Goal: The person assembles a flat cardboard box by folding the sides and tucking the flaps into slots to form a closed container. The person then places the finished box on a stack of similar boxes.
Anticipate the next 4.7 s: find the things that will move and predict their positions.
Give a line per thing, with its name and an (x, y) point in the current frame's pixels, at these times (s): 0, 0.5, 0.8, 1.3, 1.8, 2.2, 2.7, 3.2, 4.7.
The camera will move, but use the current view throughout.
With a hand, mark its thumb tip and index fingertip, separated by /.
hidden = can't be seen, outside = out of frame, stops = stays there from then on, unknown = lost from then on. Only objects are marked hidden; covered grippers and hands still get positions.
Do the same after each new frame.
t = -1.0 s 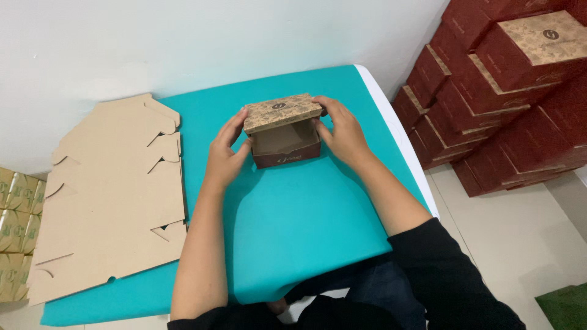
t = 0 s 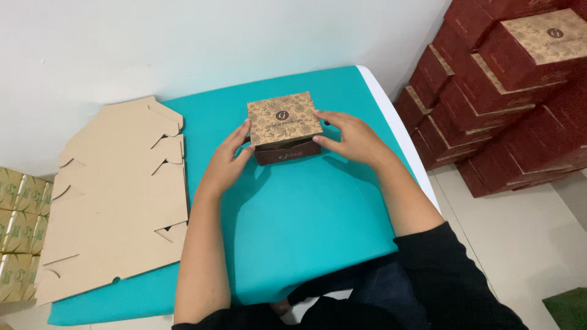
maroon cardboard box with floral tan lid: (285, 127) (284, 118) (284, 117) (284, 118) (284, 117) (284, 118) (283, 116) (284, 117) (286, 146)
left hand: (252, 149)/(253, 122) (256, 133)/(254, 134) (256, 132)/(253, 137) (256, 136)/(254, 140) (256, 136)/(253, 141) (256, 137)/(250, 134) (257, 132)/(253, 134) (257, 132)/(253, 139) (257, 167)/(250, 152)
right hand: (320, 136)/(314, 114) (317, 123)/(323, 116) (317, 120)/(322, 122) (318, 124)/(323, 125) (319, 125)/(323, 125) (319, 125)/(325, 112) (316, 119)/(312, 110) (316, 121)/(318, 115) (320, 152)/(324, 148)

